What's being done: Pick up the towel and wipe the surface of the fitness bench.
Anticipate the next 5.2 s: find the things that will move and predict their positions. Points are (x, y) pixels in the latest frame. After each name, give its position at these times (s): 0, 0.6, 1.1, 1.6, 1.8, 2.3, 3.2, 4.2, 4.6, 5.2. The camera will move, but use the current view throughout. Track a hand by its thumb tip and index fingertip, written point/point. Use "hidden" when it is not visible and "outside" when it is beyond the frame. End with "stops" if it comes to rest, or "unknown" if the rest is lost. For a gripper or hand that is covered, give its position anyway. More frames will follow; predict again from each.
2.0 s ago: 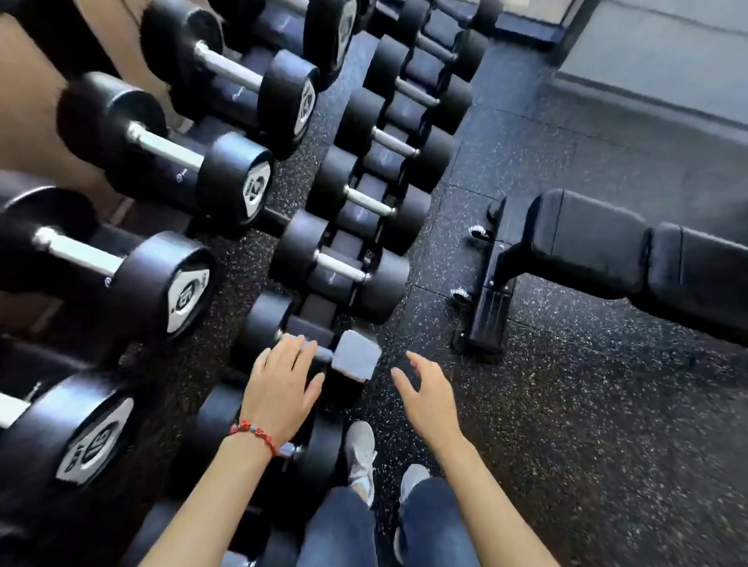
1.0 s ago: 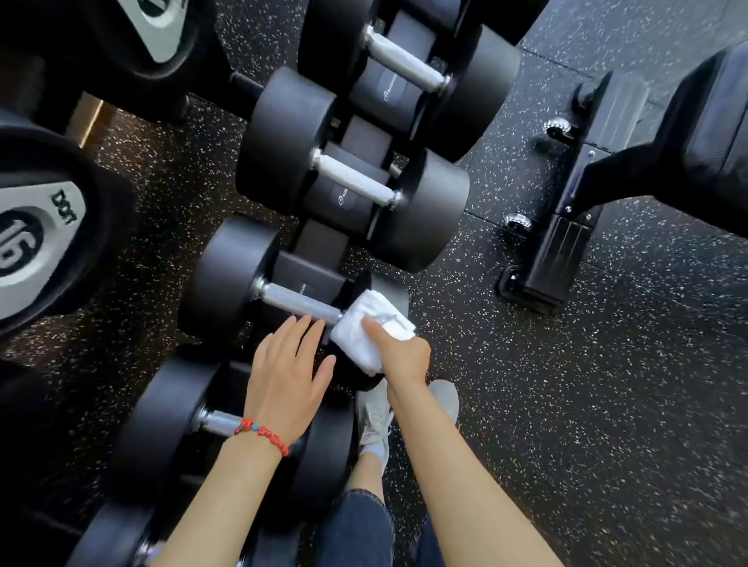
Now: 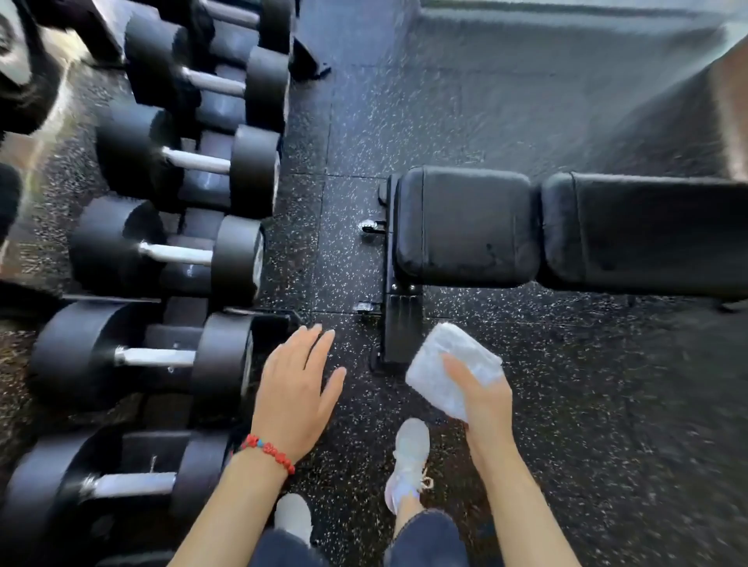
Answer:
folded white towel: (453, 371) (472, 258) (466, 219) (464, 207) (467, 185) (439, 177) (516, 182) (529, 236) (489, 241) (483, 241)
left hand: (340, 367)/(326, 342) (403, 260)/(396, 240) (414, 236)/(411, 213) (419, 231)/(413, 211) (418, 230)/(413, 209) (407, 225)/(399, 205) (426, 219)/(422, 198) (448, 223)/(446, 203) (425, 228)/(430, 209) (425, 228)/(430, 209)
right hand: (442, 355)/(461, 345) (467, 255)/(479, 244) (460, 221)/(491, 195) (454, 204)/(467, 199) (455, 186)/(472, 179) (423, 178)/(443, 172) (502, 181)/(516, 182) (514, 232)/(529, 241) (472, 235)/(491, 241) (469, 237)/(489, 243)

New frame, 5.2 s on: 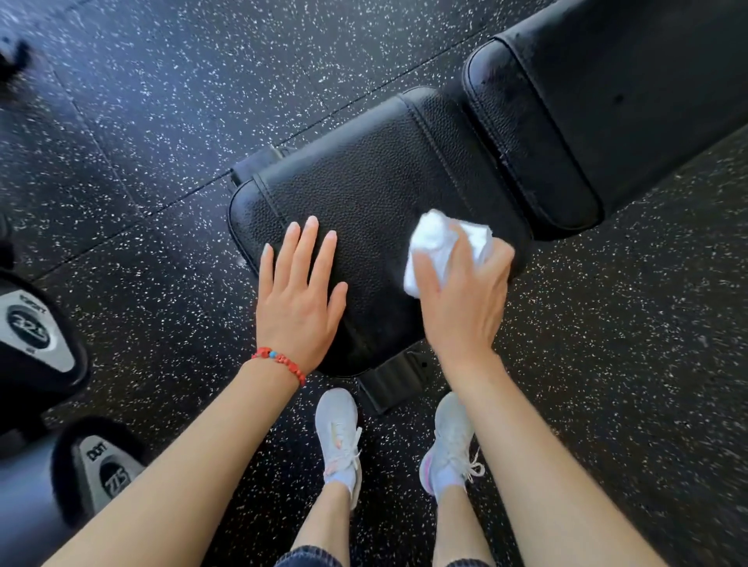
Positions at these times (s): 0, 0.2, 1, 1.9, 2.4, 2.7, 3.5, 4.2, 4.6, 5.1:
folded white towel: (446, 254) (424, 288) (488, 260) (518, 112) (532, 115) (534, 109) (615, 115) (584, 93) (645, 121) (671, 68)
left hand: (339, 277)/(325, 233) (339, 279)/(326, 234) (342, 290)/(325, 247) (451, 204)/(416, 168) (449, 203)/(417, 164) (451, 202)/(418, 163) (541, 141)/(512, 115) (537, 146)/(507, 115) (556, 130)/(517, 109) (588, 113)/(551, 85)
right hand: (418, 251)/(450, 236) (396, 282)/(427, 256) (463, 252)/(490, 230) (488, 114)/(510, 81) (507, 120)/(520, 91) (512, 117)/(525, 89) (592, 115)/(599, 94) (563, 97)/(569, 71) (626, 125)/(626, 97) (652, 69)/(650, 51)

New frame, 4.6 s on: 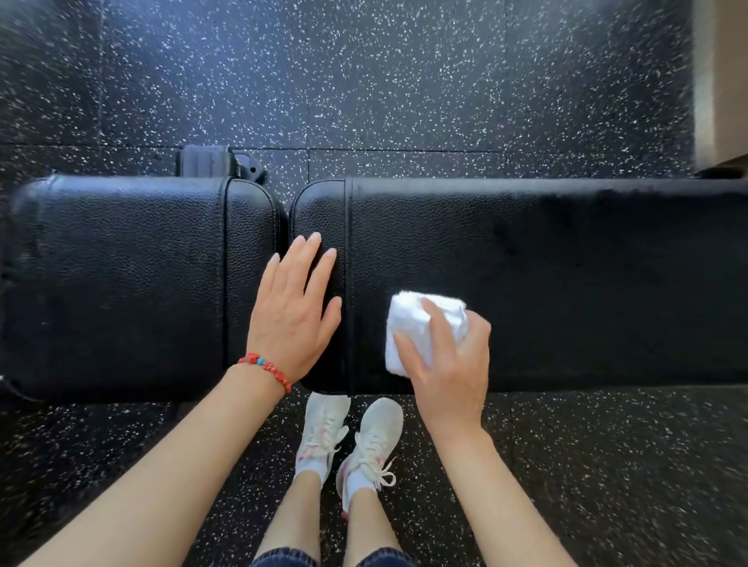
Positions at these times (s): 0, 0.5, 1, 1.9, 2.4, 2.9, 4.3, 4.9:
folded white towel: (425, 333) (480, 299) (515, 213) (573, 221) (558, 276) (544, 348) (701, 269) outside
left hand: (335, 293)/(326, 253) (385, 294)/(378, 249) (429, 279)/(416, 235) (489, 288)/(475, 244) (490, 289)/(474, 246) (492, 317)/(489, 277) (641, 277)/(630, 236) (681, 259)/(669, 220)
right hand: (402, 326)/(429, 300) (454, 290)/(481, 271) (494, 201)/(517, 195) (556, 215)/(571, 204) (539, 277)/(557, 256) (531, 333)/(548, 317) (689, 257)/(701, 251) outside

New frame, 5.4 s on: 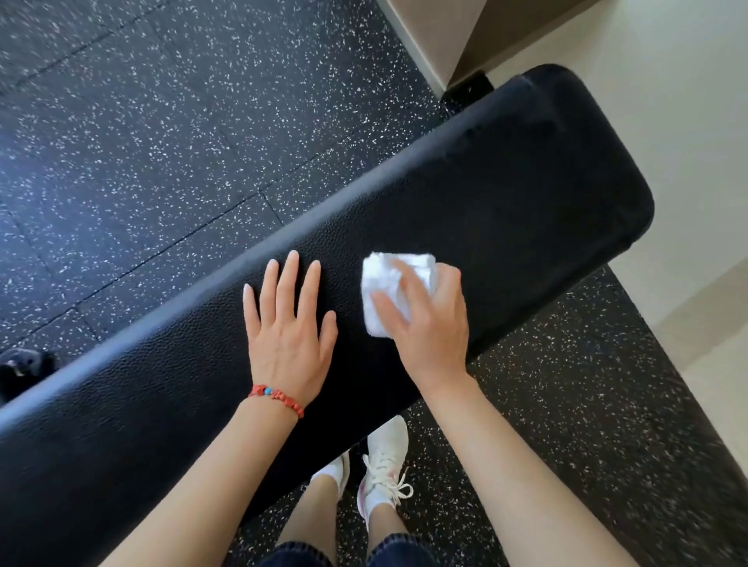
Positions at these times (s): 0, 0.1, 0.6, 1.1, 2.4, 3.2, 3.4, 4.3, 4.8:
folded white towel: (399, 293) (403, 315) (459, 331) (585, 244) (475, 178) (612, 147) (637, 187) outside outside
left hand: (328, 311)/(310, 268) (345, 314)/(333, 269) (387, 294)/(382, 250) (440, 241)/(425, 200) (423, 228)/(398, 194) (475, 192)/(450, 157) (478, 200)/(454, 161) (699, 475)/(740, 382) outside
right hand: (378, 287)/(398, 265) (383, 315)/(397, 289) (441, 321)/(456, 304) (567, 235)/(575, 242) (454, 176)/(470, 167) (592, 140)/(603, 147) (617, 179)/(626, 187) outside outside

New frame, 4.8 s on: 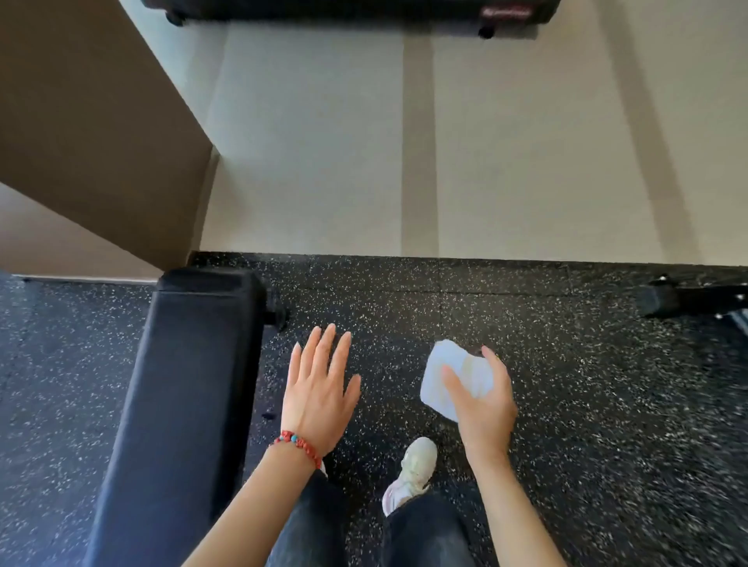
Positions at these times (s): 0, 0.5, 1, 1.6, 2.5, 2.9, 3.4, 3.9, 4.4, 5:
folded white towel: (456, 380) (651, 372) outside outside outside outside outside outside outside outside
left hand: (352, 384)/(343, 341) (551, 326)/(550, 283) (705, 210)/(708, 178) outside outside outside outside outside outside outside
right hand: (443, 368)/(479, 342) (641, 355)/(694, 356) outside outside outside outside outside outside outside outside

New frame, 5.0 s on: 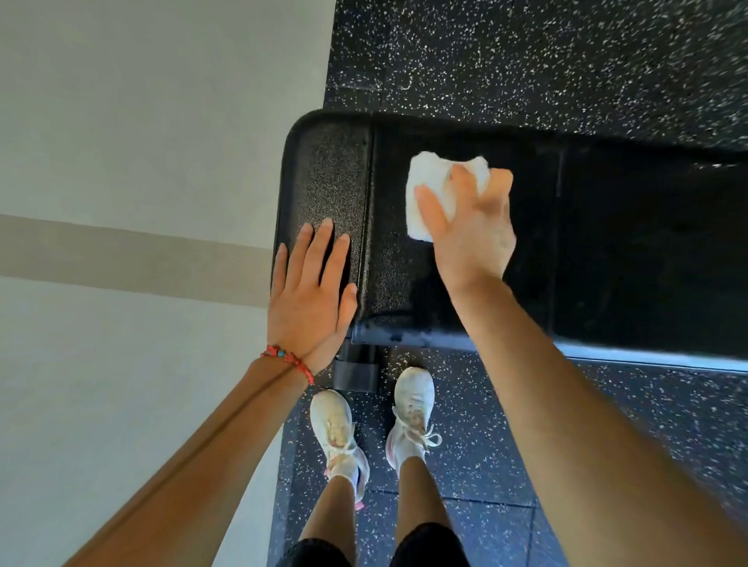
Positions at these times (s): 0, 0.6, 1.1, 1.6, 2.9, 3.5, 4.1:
folded white towel: (445, 196) (426, 143) (534, 149) (537, 229) (555, 220) (588, 195) (600, 208)
left hand: (350, 279)/(340, 238) (378, 256)/(364, 212) (379, 254)/(365, 212) (380, 256)/(365, 214) (440, 278)/(430, 236) (509, 251)/(492, 209) (517, 247)/(497, 206)
right hand: (423, 188)/(453, 176) (406, 129)/(429, 119) (513, 134)/(537, 136) (512, 219)/(537, 221) (538, 202)/(567, 193) (572, 179)/(587, 178) (581, 199)/(597, 201)

